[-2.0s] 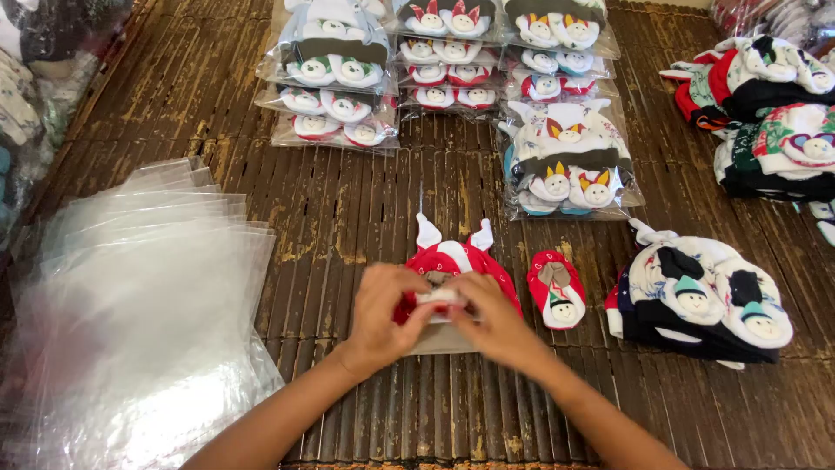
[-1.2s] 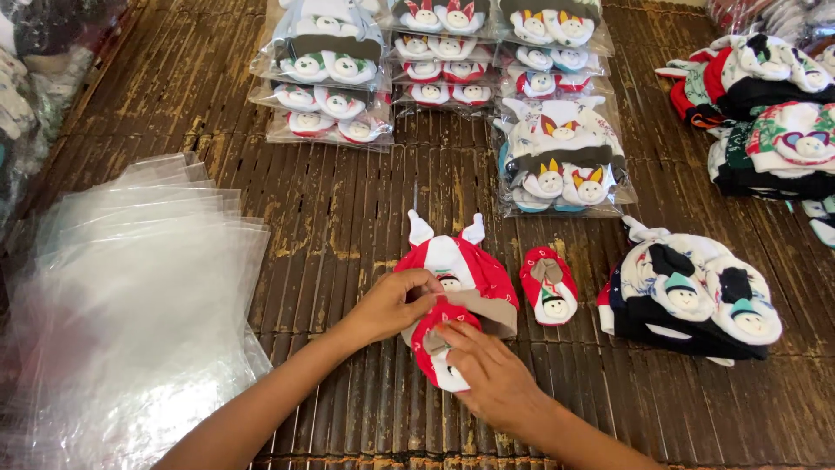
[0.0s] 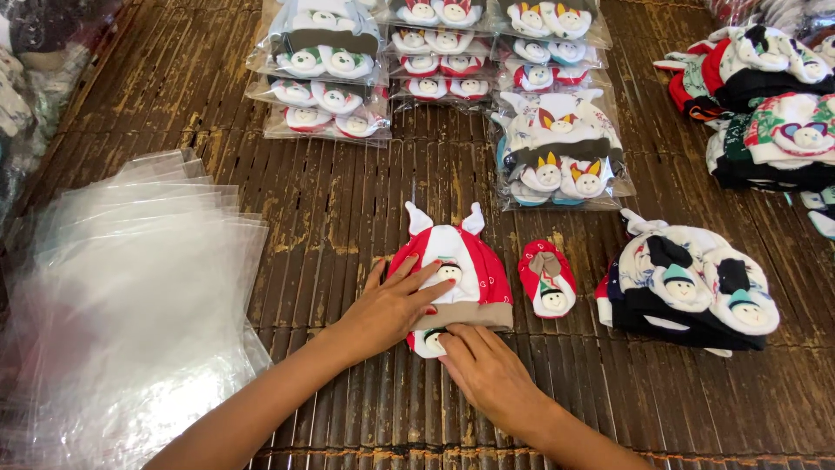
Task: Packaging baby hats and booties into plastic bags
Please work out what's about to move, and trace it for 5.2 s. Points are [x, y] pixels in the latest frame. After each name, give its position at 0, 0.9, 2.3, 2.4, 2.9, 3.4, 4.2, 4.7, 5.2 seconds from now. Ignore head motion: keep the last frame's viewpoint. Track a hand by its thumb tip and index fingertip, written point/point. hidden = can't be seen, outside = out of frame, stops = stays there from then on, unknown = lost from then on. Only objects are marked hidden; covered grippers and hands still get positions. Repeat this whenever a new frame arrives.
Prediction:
red and white baby hat: [451, 274] [451, 274] [450, 261] [450, 261] [454, 257] stops
red snowman bootie: [432, 337] [430, 344] [446, 323] stops
red snowman bootie: [547, 278] [547, 278] [547, 278] [547, 278] [542, 267] [540, 277] [492, 309] [498, 323] [486, 325]
left hand: [427, 314]/[447, 282] [431, 311]/[449, 282] [423, 224]/[439, 205] [428, 228]/[447, 210] [468, 295]/[480, 266] [466, 308]/[475, 290] [473, 291]/[470, 288] [466, 309]/[482, 284] [468, 299]/[480, 285]
right hand: [444, 359]/[442, 339] [444, 370]/[443, 353] [503, 280]/[473, 256] [510, 280]/[481, 256] [535, 325]/[543, 279] [544, 297]/[548, 275] [489, 324]/[491, 291] [542, 318]/[532, 298] [476, 340]/[488, 315]

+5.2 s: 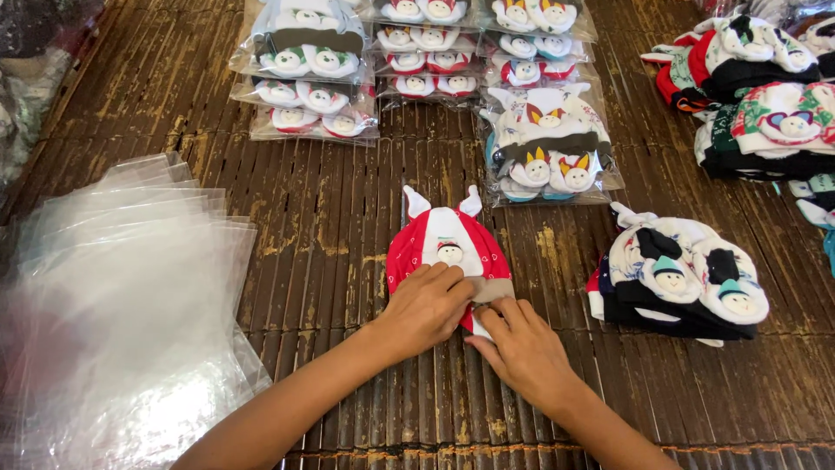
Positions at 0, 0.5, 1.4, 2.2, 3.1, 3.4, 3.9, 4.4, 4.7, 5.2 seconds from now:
left hand: [462, 298]/[473, 285] [462, 303]/[465, 288] [431, 285]/[442, 283] [419, 339]/[425, 327] [420, 330]/[423, 321] [443, 317]/[457, 298] [451, 314]/[454, 300] [442, 312]/[461, 291] [439, 300]/[448, 301] [417, 303]/[425, 305]
right hand: [470, 340]/[481, 314] [522, 305]/[520, 294] [490, 316]/[494, 310] [458, 314]/[455, 297] [495, 293]/[485, 279] [489, 330]/[492, 312] [472, 333]/[469, 310] [520, 310]/[504, 295] [498, 303]/[491, 299] [489, 287]/[492, 282]

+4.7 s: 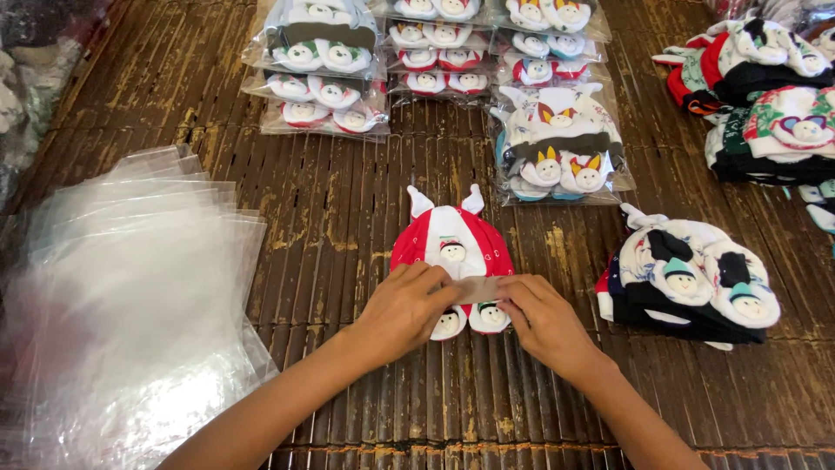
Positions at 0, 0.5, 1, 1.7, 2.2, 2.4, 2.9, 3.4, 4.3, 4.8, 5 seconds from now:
clear plastic bag: [146, 332] [146, 332] [146, 332] [146, 332] [146, 332] [146, 332] [146, 332] [146, 332] [148, 321] [157, 319] [258, 289]
left hand: [444, 298]/[453, 299] [421, 301]/[430, 302] [410, 297]/[416, 292] [411, 307]/[423, 300] [408, 318]/[410, 316] [425, 307]/[437, 300] [424, 292]/[427, 292] [424, 289]/[431, 285] [135, 312]/[133, 309] [136, 286]/[137, 282] [237, 240]/[236, 240]
right hand: [503, 302]/[496, 298] [494, 286]/[497, 280] [446, 310]/[448, 306] [444, 317]/[450, 312] [511, 273]/[505, 265] [502, 292]/[492, 282] [484, 294]/[475, 292] [482, 280]/[468, 275] [513, 271]/[499, 257] [506, 272]/[491, 256] [454, 298]/[447, 248]

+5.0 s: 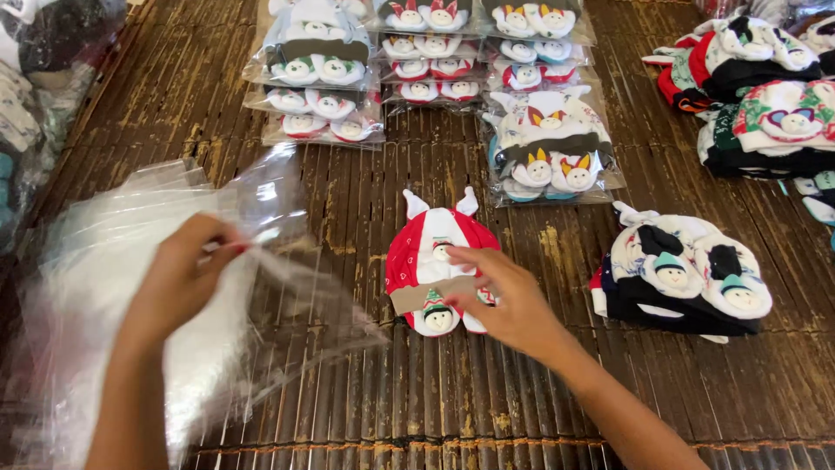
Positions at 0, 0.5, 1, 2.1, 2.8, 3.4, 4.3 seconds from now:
red and white baby hat: [442, 257] [442, 257] [442, 257] [463, 285] [466, 313] [450, 328] [451, 321]
red snowman bootie: [436, 317] [436, 317] [436, 317] [460, 357] [470, 392] [458, 388] [463, 392]
red snowman bootie: [480, 313] [480, 313] [480, 313] [522, 343] [529, 381] [514, 378] [511, 383]
clear plastic bag: [261, 294] [406, 197] [419, 217] [423, 221] [427, 209] [411, 217] [412, 211]
left hand: [242, 247]/[241, 248] [454, 323]/[452, 246] [402, 250]/[400, 264] [403, 243]/[409, 248] [433, 269]/[442, 259] [434, 276]/[434, 287] [439, 256]/[458, 244]
right hand: [453, 299]/[445, 249] [471, 241]/[467, 245] [508, 233]/[494, 243] [481, 287]/[484, 259] [480, 327]/[479, 299] [474, 326]/[466, 263] [443, 304]/[432, 276]

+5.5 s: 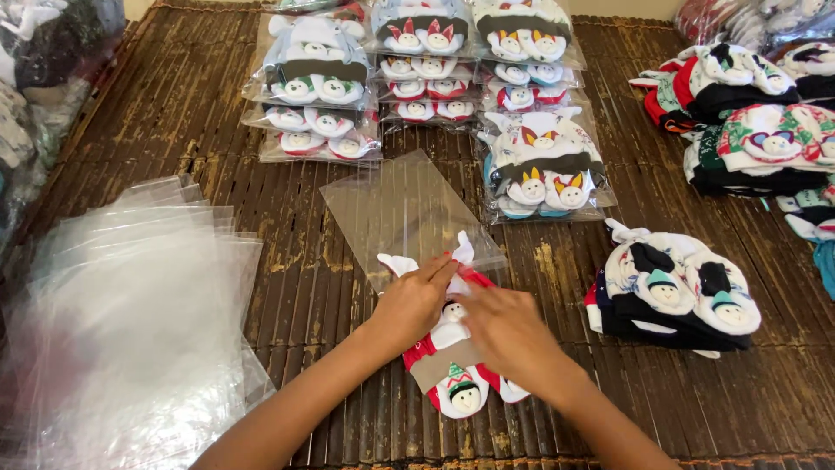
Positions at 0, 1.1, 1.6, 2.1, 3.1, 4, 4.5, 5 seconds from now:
red and white baby hat: [447, 320] [448, 266] [443, 267] [438, 267] [441, 265] [413, 223] [409, 214] [417, 220]
red snowman bootie: [461, 394] [469, 334] [460, 335] [457, 336] [448, 335] [408, 270] [411, 265] [418, 270]
red snowman bootie: [511, 385] [511, 303] [497, 298] [490, 304] [495, 308] [464, 252] [456, 252] [461, 259]
clear plastic bag: [410, 227] [402, 241] [404, 241] [414, 251] [427, 251] [420, 245] [418, 239] [423, 250]
left hand: [438, 292]/[448, 259] [455, 288]/[463, 249] [458, 276]/[468, 244] [469, 291]/[491, 258] [460, 310]/[481, 278] [464, 301]/[478, 273] [432, 337]/[438, 320] [386, 298]/[384, 297]
right hand: [464, 323]/[457, 298] [519, 270]/[509, 264] [466, 289]/[479, 283] [475, 283]/[476, 273] [446, 354]/[452, 324] [446, 342]/[454, 302] [502, 317]/[495, 329] [493, 257]/[491, 260]

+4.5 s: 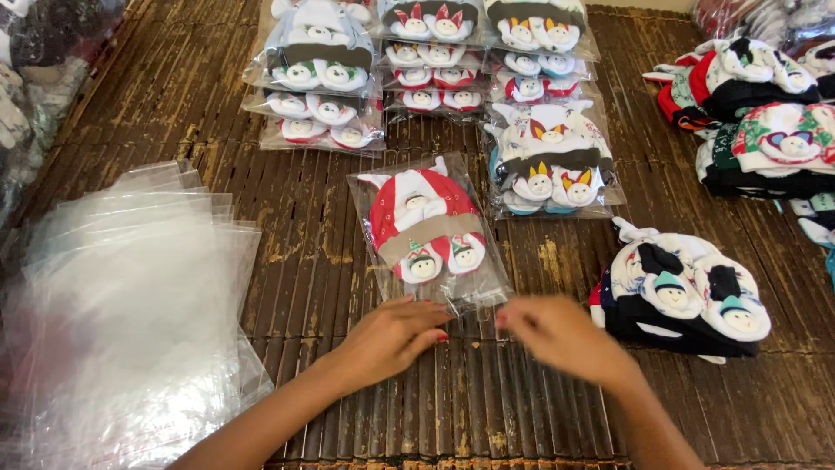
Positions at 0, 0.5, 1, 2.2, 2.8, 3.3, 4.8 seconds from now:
red and white baby hat: [420, 213] [427, 219] [435, 226] [441, 223] [425, 218] [538, 119] [559, 128]
red snowman bootie: [420, 265] [427, 270] [422, 281] [433, 272] [423, 266] [524, 172] [553, 168]
red snowman bootie: [466, 253] [471, 260] [470, 279] [479, 267] [465, 256] [574, 169] [597, 167]
clear plastic bag: [428, 239] [433, 249] [441, 259] [443, 234] [426, 228] [542, 134] [562, 141]
white and black baby hat with booties: [689, 286] [689, 286] [689, 286] [689, 286] [689, 286] [689, 286] [679, 255]
left hand: [438, 338]/[445, 321] [394, 296]/[391, 295] [380, 293]/[377, 296] [383, 271]/[383, 280] [389, 266]/[373, 244] [479, 169]/[469, 143] [447, 271]/[455, 272]
right hand: [511, 321]/[503, 333] [503, 259]/[501, 263] [512, 282]/[510, 290] [511, 264]/[518, 263] [485, 238]/[485, 229] [614, 164]/[611, 148] [701, 256]/[696, 240]

